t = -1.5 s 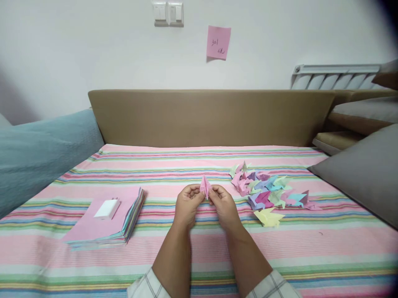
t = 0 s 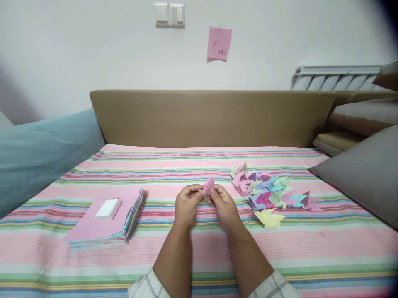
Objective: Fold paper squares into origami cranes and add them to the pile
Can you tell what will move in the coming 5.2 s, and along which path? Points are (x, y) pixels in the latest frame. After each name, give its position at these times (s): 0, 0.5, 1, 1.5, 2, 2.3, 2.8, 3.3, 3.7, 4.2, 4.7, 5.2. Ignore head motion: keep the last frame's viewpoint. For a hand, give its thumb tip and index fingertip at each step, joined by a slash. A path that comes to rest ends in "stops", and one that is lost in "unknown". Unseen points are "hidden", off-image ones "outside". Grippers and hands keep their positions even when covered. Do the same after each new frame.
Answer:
pink origami crane: (208, 186) (208, 186) (208, 187) (209, 187) (205, 191) (204, 190) (204, 189) (204, 190) (203, 190) (202, 189) (203, 190) (203, 195)
left hand: (206, 191)/(202, 188) (206, 191)/(203, 186) (207, 191)/(202, 193) (207, 191)/(202, 193) (206, 191)/(204, 195) (205, 189)/(202, 193) (205, 190)/(204, 190) (206, 190)/(205, 193) (205, 189)/(203, 194) (205, 189)/(202, 195) stops
right hand: (210, 189)/(206, 189) (211, 189)/(207, 190) (208, 191)/(207, 190) (208, 191)/(208, 193) (203, 195)/(207, 196) (211, 191)/(211, 188) (209, 192)/(207, 191) (210, 191)/(209, 193) (209, 190)/(209, 194) (202, 197)/(204, 200) (200, 201)/(205, 202) (197, 204)/(201, 201)

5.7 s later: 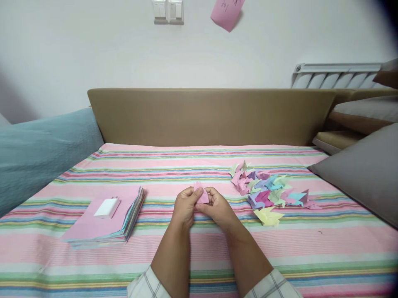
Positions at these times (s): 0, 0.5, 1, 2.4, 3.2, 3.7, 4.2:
pink origami crane: (201, 194) (203, 195) (202, 196) (203, 203) (202, 197) stops
left hand: (203, 188)/(201, 195) (205, 190)/(205, 195) (203, 190)/(204, 194) (211, 201)/(207, 206) (209, 197)/(207, 199) (207, 194)/(204, 197) (207, 192)/(204, 195)
right hand: (197, 202)/(201, 195) (209, 193)/(209, 190) (207, 195)/(208, 190) (211, 199)/(207, 198) (210, 195)/(208, 196) (209, 195)/(206, 193) (207, 194)/(207, 192)

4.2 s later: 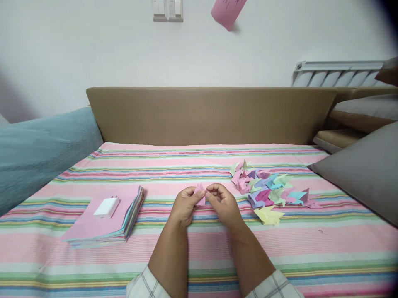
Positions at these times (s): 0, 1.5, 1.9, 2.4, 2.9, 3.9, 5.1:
pink origami crane: (200, 194) (198, 194) (198, 194) (206, 185) stops
left hand: (207, 191)/(203, 194) (204, 188)/(201, 191) (204, 187)/(201, 189) (205, 188)/(200, 183) (204, 188)/(198, 186) (206, 191)/(201, 183) (205, 189)/(203, 187)
right hand: (207, 193)/(207, 191) (199, 199)/(199, 202) (199, 199)/(199, 201) (206, 190)/(206, 193) (207, 190)/(207, 193) (208, 191)/(208, 191) (206, 192)/(205, 189)

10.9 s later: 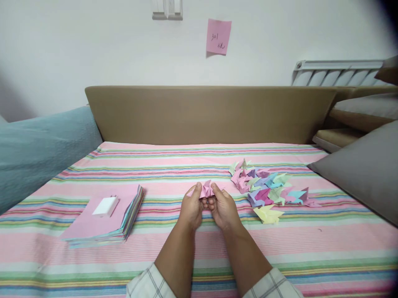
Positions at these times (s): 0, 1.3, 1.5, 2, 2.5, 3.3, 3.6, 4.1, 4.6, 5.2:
pink origami crane: (207, 190) (206, 190) (206, 190) (205, 190) (204, 189) (206, 188) (206, 187) (202, 186) (206, 183) (298, 204)
left hand: (202, 182)/(208, 189) (201, 180)/(206, 189) (201, 181)/(205, 189) (199, 179)/(204, 189) (198, 179)/(202, 188) (194, 179)/(198, 188) (194, 179)/(195, 188) (192, 179)/(195, 187) (179, 181)/(191, 188) (188, 181)/(197, 189)
right hand: (212, 182)/(209, 193) (212, 183)/(210, 192) (212, 183)/(210, 192) (214, 182)/(211, 191) (216, 182)/(213, 189) (222, 181)/(221, 188) (223, 181)/(222, 187) (209, 186)/(210, 189) (218, 187)/(215, 187) (307, 211)/(303, 211)

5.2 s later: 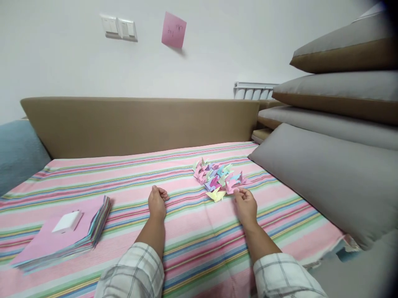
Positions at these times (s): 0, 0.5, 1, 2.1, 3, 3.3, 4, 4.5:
pink origami crane: (233, 185) (225, 190) (225, 192) (224, 192) (227, 193) (228, 194) (227, 192) (229, 190)
left hand: (154, 185)/(163, 191) (158, 185)/(164, 191) (211, 195)/(205, 209) (213, 195)/(210, 208) (214, 196)/(211, 208) (209, 199)/(208, 208) (218, 220)/(218, 204) (217, 218)/(215, 199)
right hand: (236, 189)/(237, 190) (230, 191)/(230, 189) (230, 192)/(229, 190) (229, 193)/(229, 192) (235, 191)/(233, 190) (234, 196)/(233, 192) (234, 191)/(234, 190) (234, 189)/(233, 189)

